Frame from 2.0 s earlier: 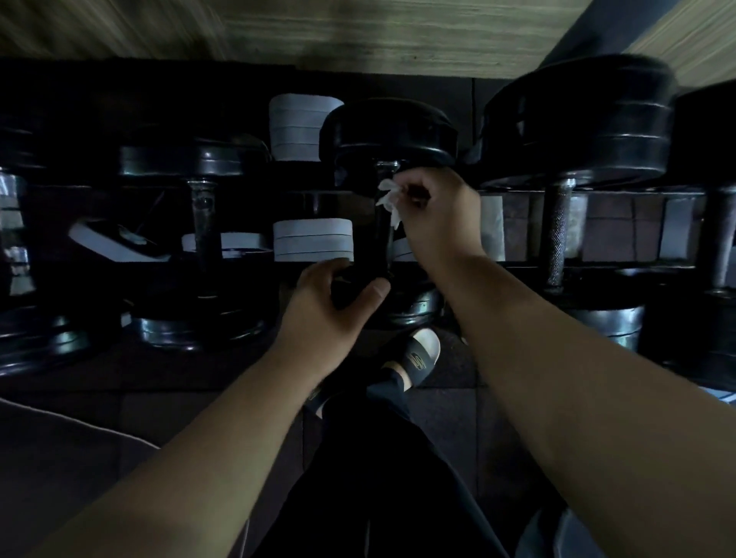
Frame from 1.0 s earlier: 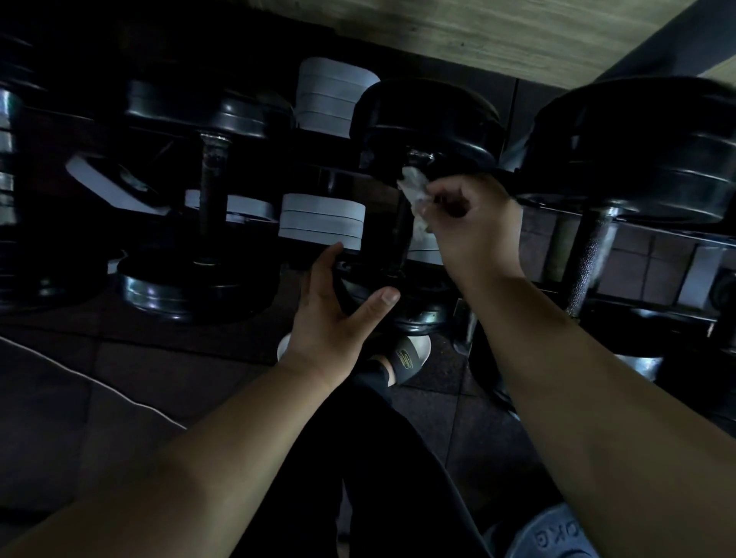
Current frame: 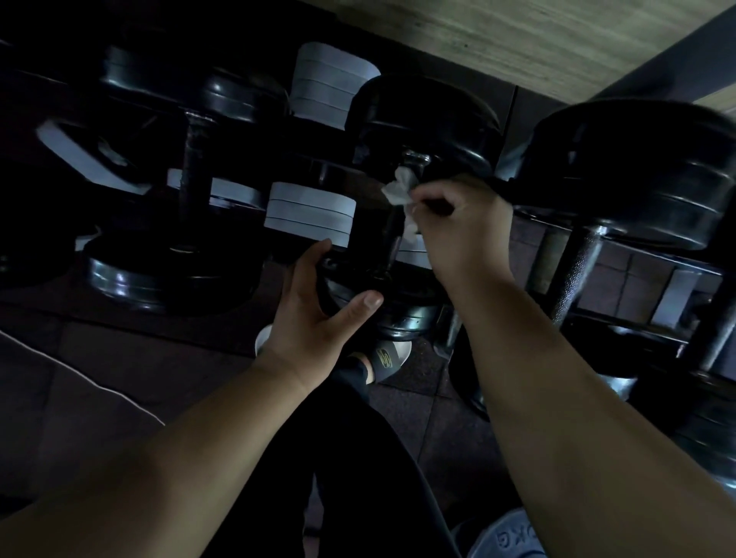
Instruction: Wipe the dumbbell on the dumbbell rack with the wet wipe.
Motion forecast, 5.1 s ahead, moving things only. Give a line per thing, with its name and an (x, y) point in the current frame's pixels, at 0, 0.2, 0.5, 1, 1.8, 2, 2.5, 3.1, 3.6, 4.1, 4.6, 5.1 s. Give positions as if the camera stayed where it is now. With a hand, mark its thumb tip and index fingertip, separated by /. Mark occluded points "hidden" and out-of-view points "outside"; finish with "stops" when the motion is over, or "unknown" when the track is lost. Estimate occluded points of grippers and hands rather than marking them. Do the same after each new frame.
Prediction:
crumpled white wet wipe: (403, 196) (393, 220) (375, 221) (232, 182) (177, 163) (179, 222) (188, 223) (171, 201) (183, 197) (202, 206) (194, 194) (184, 144)
left hand: (381, 294)/(331, 243) (380, 292)/(329, 240) (384, 292)/(314, 236) (147, 233)/(60, 199) (127, 244)/(85, 234) (126, 244)/(85, 234) (127, 246)/(89, 234) (127, 245)/(91, 234) (127, 247)/(90, 235) (126, 246)/(93, 235) stops
right hand: (413, 204)/(410, 197) (410, 224)/(402, 218) (390, 223)/(383, 219) (250, 184)/(235, 179) (196, 180)/(192, 166) (204, 224)/(193, 217) (211, 224)/(198, 218) (187, 219)/(164, 179) (204, 202)/(180, 187) (216, 221)/(213, 208) (198, 171)/(202, 171) (188, 145)/(185, 142)

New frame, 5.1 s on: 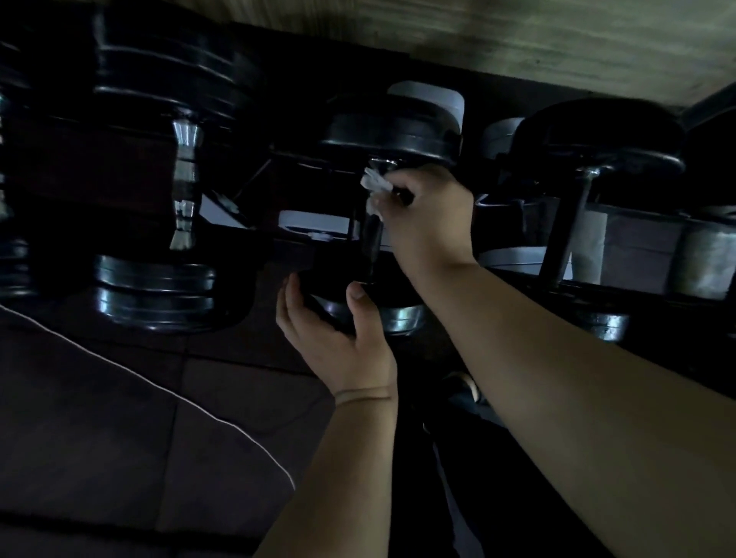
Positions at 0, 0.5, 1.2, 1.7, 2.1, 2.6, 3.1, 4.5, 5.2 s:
crumpled white wet wipe: (376, 188) (373, 190) (375, 256) (368, 254) (297, 232) (213, 211) (176, 166) (175, 172) (184, 142)
left hand: (352, 285)/(297, 271) (354, 288)/(297, 271) (352, 286)/(294, 274) (350, 286)/(293, 275) (270, 287)/(227, 269) (86, 244)/(79, 245) (116, 249)/(91, 253) (120, 260)/(88, 256) (125, 254)/(91, 249)
right hand: (381, 188)/(374, 185) (382, 192)/(373, 182) (380, 256)/(379, 252) (379, 256)/(377, 252) (305, 235)/(299, 223) (219, 209)/(207, 201) (186, 167)/(179, 153) (176, 167)/(176, 162) (190, 149)/(188, 137)

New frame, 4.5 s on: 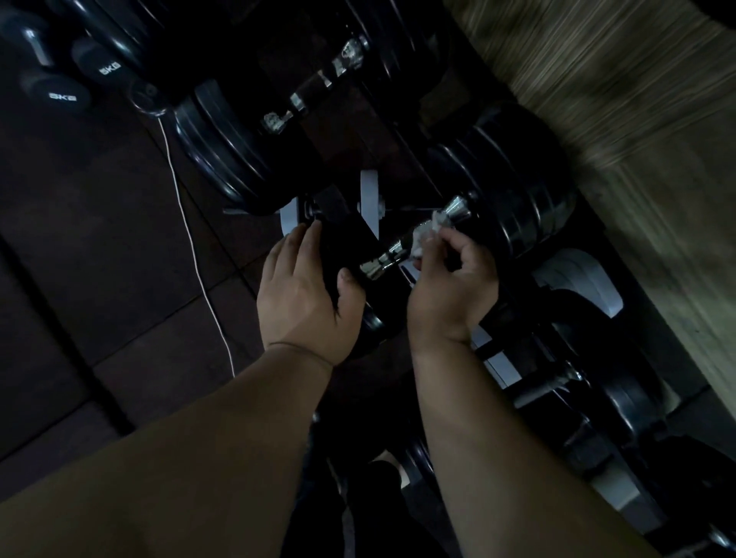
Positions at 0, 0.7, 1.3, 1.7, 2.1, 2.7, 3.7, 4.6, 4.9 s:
crumpled white wet wipe: (428, 234) (453, 216) (416, 220) (395, 241) (394, 248) (403, 259) hidden hidden (113, 60)
left hand: (340, 266)/(311, 225) (347, 266)/(317, 223) (348, 268)/(320, 224) (347, 267)/(318, 226) (347, 267)/(318, 225) (348, 268)/(319, 222) outside outside outside
right hand: (433, 232)/(435, 227) (454, 227)/(458, 214) (423, 232)/(417, 215) (405, 248)/(394, 233) (399, 257)/(393, 242) (415, 257)/(424, 250) unknown

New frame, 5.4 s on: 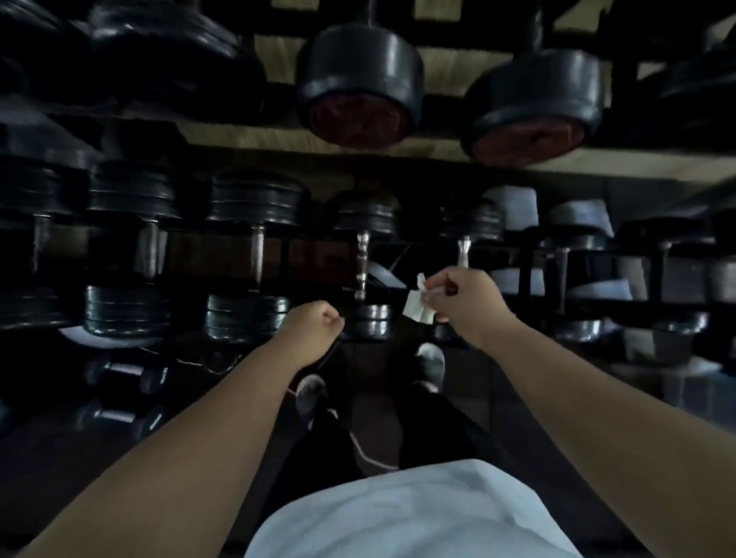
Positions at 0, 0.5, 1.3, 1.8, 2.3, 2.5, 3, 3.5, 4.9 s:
crumpled white wet wipe: (420, 303) (387, 294) (366, 260) (361, 256) (358, 257) (357, 257) (349, 280) (358, 249) (361, 261)
left hand: (343, 317)/(339, 317) (375, 309)/(348, 289) (366, 312)/(347, 301) stops
right hand: (424, 295)/(427, 292) (392, 288)/(394, 286) (367, 261)/(367, 250) (367, 265)/(366, 249) (362, 261)/(364, 250) (360, 268)/(356, 253) (361, 282)/(352, 279) (363, 253)/(366, 250) (366, 257)/(371, 254)

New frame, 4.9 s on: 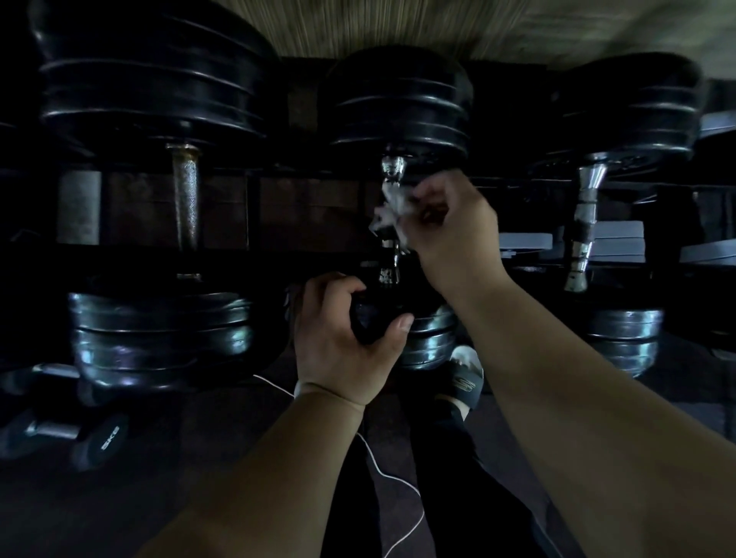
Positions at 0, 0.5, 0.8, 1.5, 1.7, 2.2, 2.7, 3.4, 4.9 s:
crumpled white wet wipe: (393, 211) (387, 188) (377, 242) (370, 255) (347, 236) (200, 252) (166, 183) (163, 209) (170, 244)
left hand: (403, 312)/(365, 286) (402, 311)/(362, 288) (404, 310)/(364, 287) (404, 312)/(368, 281) (279, 305)/(265, 281) (127, 277)/(40, 279) (127, 283)/(42, 277) (125, 282)/(51, 277) (120, 286)/(56, 281)
right hand: (402, 202)/(412, 196) (395, 200)/(383, 191) (377, 243)/(369, 252) (376, 262)/(379, 249) (352, 244)/(353, 227) (196, 245)/(192, 236) (161, 166)/(174, 164) (166, 202)/(164, 198) (188, 252)/(172, 248)

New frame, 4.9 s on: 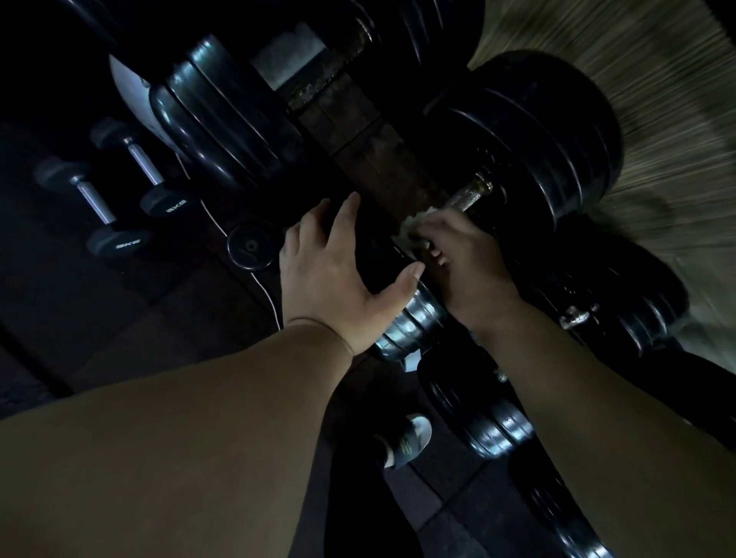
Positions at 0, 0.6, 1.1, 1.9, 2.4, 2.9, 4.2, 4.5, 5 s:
crumpled white wet wipe: (417, 229) (451, 215) (467, 209) (430, 228) (441, 228) (429, 237) (330, 99) (331, 62) (323, 56)
left hand: (416, 258)/(350, 193) (414, 259)/(351, 193) (414, 262)/(351, 196) (415, 264)/(355, 196) (417, 263)/(356, 195) (415, 264)/(354, 192) (276, 96)/(235, 31) (272, 97)/(237, 36) (271, 100)/(238, 44)
right hand: (424, 246)/(413, 231) (471, 213)/(475, 205) (471, 207)/(475, 199) (441, 237)/(439, 225) (441, 231)/(443, 224) (431, 240)/(435, 233) (337, 95)/(331, 79) (348, 46)/(352, 45) (332, 45)/(337, 45)

